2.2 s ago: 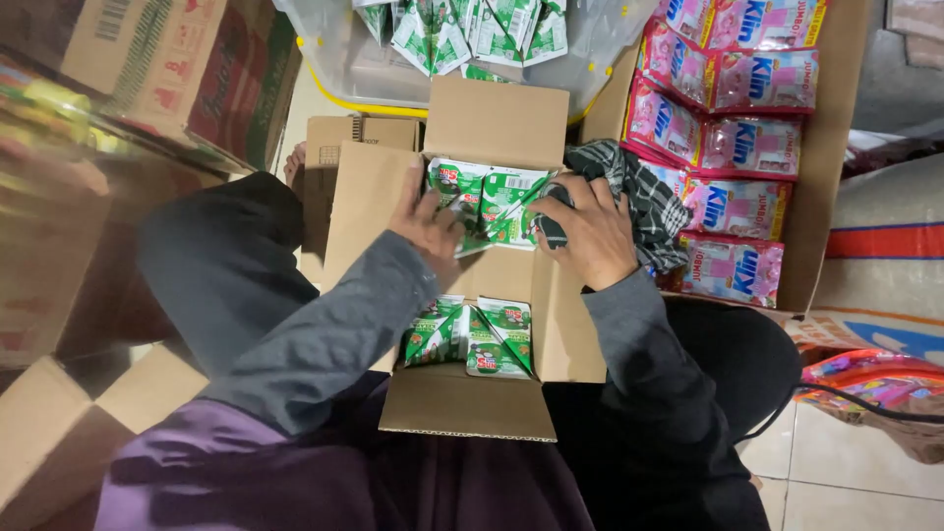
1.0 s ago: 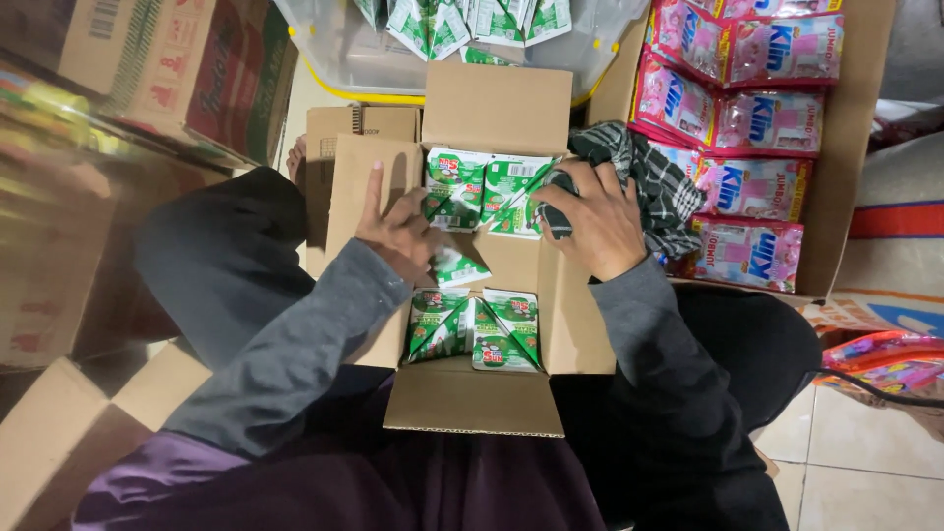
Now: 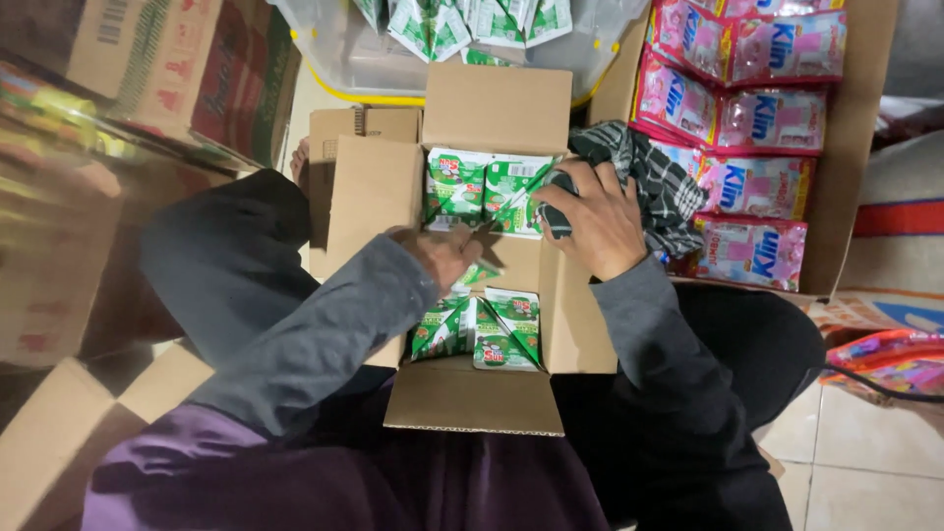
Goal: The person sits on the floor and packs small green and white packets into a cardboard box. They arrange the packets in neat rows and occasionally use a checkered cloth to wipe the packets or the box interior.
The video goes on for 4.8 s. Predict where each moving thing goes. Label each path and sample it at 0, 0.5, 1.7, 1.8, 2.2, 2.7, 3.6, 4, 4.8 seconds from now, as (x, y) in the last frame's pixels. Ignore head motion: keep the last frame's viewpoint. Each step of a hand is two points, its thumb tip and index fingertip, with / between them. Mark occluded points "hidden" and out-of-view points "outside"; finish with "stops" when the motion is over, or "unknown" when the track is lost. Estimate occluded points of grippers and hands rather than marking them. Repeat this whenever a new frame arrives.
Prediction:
black checkered cloth: (634, 183) (629, 184) (606, 157) (610, 181) (610, 181) (610, 181) (610, 181) (638, 153) (539, 77)
green and white triangular packet: (475, 270) (476, 253) (455, 233) (450, 223) (457, 229) (455, 280) (460, 269) stops
left hand: (471, 256)/(461, 249) (462, 238)/(468, 235) (426, 232)/(419, 214) (418, 231)/(401, 226) (434, 259)/(440, 245) (428, 265)/(433, 270) (422, 277)/(427, 275) (407, 183)/(425, 158) (456, 34)/outside
right hand: (543, 217)/(540, 198) (541, 219)/(537, 197) (603, 166)/(646, 115) (627, 182)/(680, 114) (454, 243)/(455, 209) (478, 270)/(456, 254) (486, 261)/(454, 241) (644, 205)/(681, 131) (553, 178)/(551, 153)

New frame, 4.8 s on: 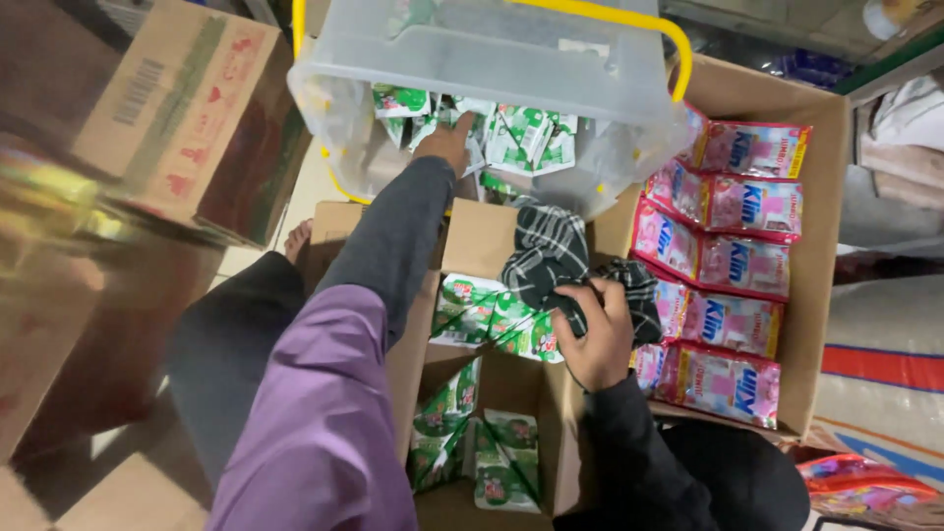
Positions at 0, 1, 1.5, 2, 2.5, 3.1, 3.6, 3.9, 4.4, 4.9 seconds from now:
black checkered cloth: (568, 270) (691, 445) (685, 441) (656, 352) (592, 445) (607, 427) (606, 358) (643, 376) (635, 398) (559, 419)
green and white triangular packet: hidden hidden (568, 322) (571, 338) (548, 336) (517, 322) (551, 349) (487, 309) (451, 327) (452, 328)
left hand: (462, 151)/(467, 117) (549, 311)/(565, 296) (537, 306)/(538, 307) (551, 323)/(566, 295) (579, 367)/(547, 283) (509, 272)/(526, 278) (555, 327)/(573, 317) (450, 268)/(498, 261) (468, 342)/(459, 310) (460, 329)/(437, 328)
right hand: (556, 312)/(556, 292) (564, 329)/(569, 292) (665, 324)/(666, 293) (656, 298)/(675, 277) (534, 356)/(559, 312) (570, 353)/(590, 333) (594, 311)/(592, 288) (684, 291)/(667, 322) (660, 286)/(659, 292) (489, 380)/(491, 337)

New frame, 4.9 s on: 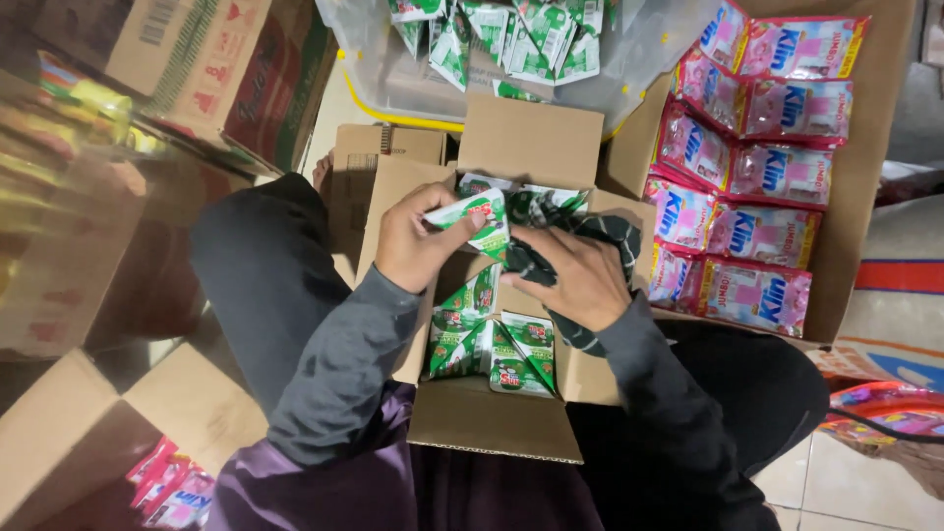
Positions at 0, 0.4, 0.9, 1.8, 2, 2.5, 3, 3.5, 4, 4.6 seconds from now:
black checkered cloth: (578, 254) (574, 247) (568, 247) (566, 246) (560, 247) (559, 248) (563, 252) (572, 254) stops
green and white triangular packet: (475, 221) (465, 258) (465, 272) hidden hidden hidden hidden hidden hidden hidden
left hand: (483, 221)/(461, 222) (466, 252)/(448, 264) (468, 277)/(449, 253) (464, 233)/(457, 238) (466, 231)/(463, 229) (473, 208)/(470, 212) (529, 225)/(509, 191) (485, 258)/(485, 243) (501, 251)/(504, 214) (468, 334)/(489, 268)
right hand: (511, 275)/(514, 229) (514, 270)/(501, 253) (514, 264)/(500, 261) (515, 273)/(503, 265) (515, 274)/(507, 267) (512, 283)/(504, 260) (514, 281)/(492, 268) (518, 282)/(509, 263) (523, 288)/(515, 250) (526, 295)/(522, 262)

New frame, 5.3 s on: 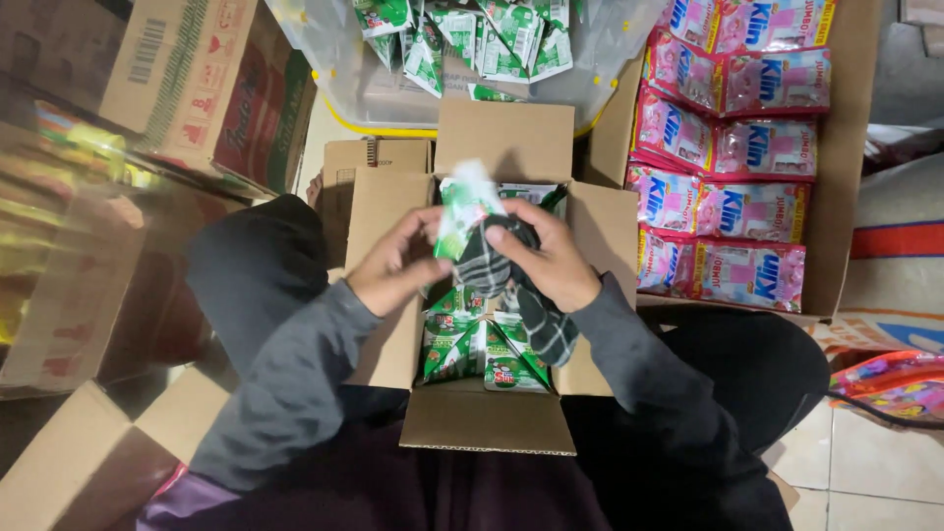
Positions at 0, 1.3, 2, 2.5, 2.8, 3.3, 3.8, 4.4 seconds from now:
black checkered cloth: (509, 280) (524, 274) (529, 270) (613, 250) (620, 238) (550, 249) (590, 240) (574, 250)
green and white triangular packet: (457, 301) (457, 301) (457, 301) (457, 301) (457, 301) (471, 310) (486, 320) (466, 295)
green and white triangular packet: (465, 209) (451, 267) (459, 270) (465, 265) (472, 260) (468, 263) (463, 265) hidden
left hand: (454, 268)/(451, 213) (433, 259)/(434, 241) (452, 292)/(441, 269) (450, 257)/(444, 262) (447, 266)/(447, 260) (441, 247)/(442, 253) (444, 261)/(452, 271) (451, 245)/(453, 253)
right hand: (486, 235)/(487, 209) (489, 290)/(491, 270) (503, 280)/(498, 277) (609, 264)/(599, 228) (551, 296)/(533, 265) (463, 318)/(468, 308) (518, 317)/(486, 303) (484, 309)/(475, 283)

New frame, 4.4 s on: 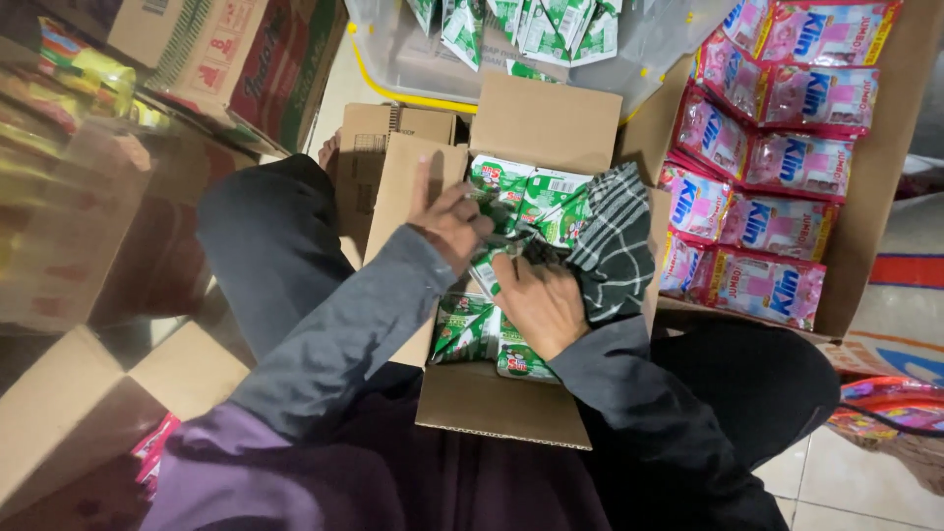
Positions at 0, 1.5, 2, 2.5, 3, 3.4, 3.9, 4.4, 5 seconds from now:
black checkered cloth: (608, 240) (583, 229) (584, 234) (584, 232) (589, 219) (580, 224) (588, 219) (583, 228) (696, 249)
green and white triangular packet: (490, 274) (484, 275) (486, 277) (487, 280) (484, 280) (486, 284) (484, 288) (487, 272) (503, 252)
green and white triangular packet: hidden hidden hidden hidden (494, 243) (484, 240) (490, 200) (479, 194) (475, 188)
left hand: (479, 222)/(480, 229) (465, 239)/(468, 236) (466, 248)/(476, 242) (472, 230)/(486, 232) (470, 236)/(482, 235) (471, 251)/(472, 248) (455, 206)/(479, 199) (437, 180)/(464, 173) (434, 177)/(451, 171)
right hand: (505, 291)/(502, 264) (504, 290)/(496, 254) (517, 285)/(507, 262) (520, 291)/(511, 256) (535, 270)/(515, 259) (509, 299)/(501, 248) (506, 293)/(507, 269) (518, 271)/(507, 254) (825, 276)/(832, 268)

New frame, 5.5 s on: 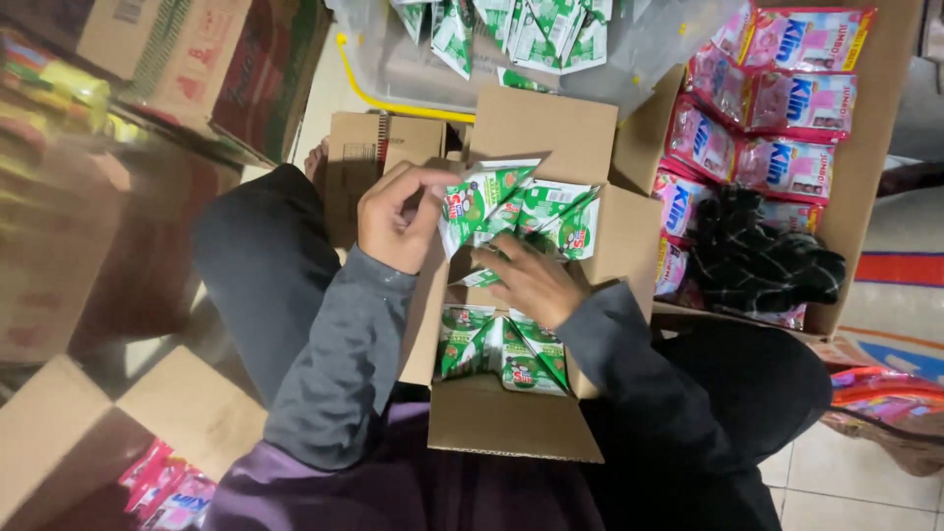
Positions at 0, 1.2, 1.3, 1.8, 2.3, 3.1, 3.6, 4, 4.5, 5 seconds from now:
green and white triangular packet: (484, 274) (484, 263) (483, 264) (482, 259) (497, 283) (477, 296) (479, 301) (480, 303) (483, 304) (483, 310)
green and white triangular packet: (478, 201) (463, 190) (463, 190) (467, 188) (467, 190) (469, 195) (500, 227) (506, 245) stops
left hand: (435, 188)/(458, 178) (426, 182)/(442, 179) (426, 183)/(440, 178) (426, 181)/(441, 177) (426, 183)/(440, 178) (428, 188)/(446, 183) (459, 210)/(483, 203) (483, 228)/(505, 225) stops
right hand: (496, 286)/(476, 255) (496, 265)/(484, 244) (497, 259)/(485, 242) (492, 259)/(482, 238) (483, 271)/(487, 236) (471, 317)/(470, 273) (476, 322)/(481, 273) (483, 323)/(486, 274) (485, 323)/(488, 296) (486, 336)/(485, 308)

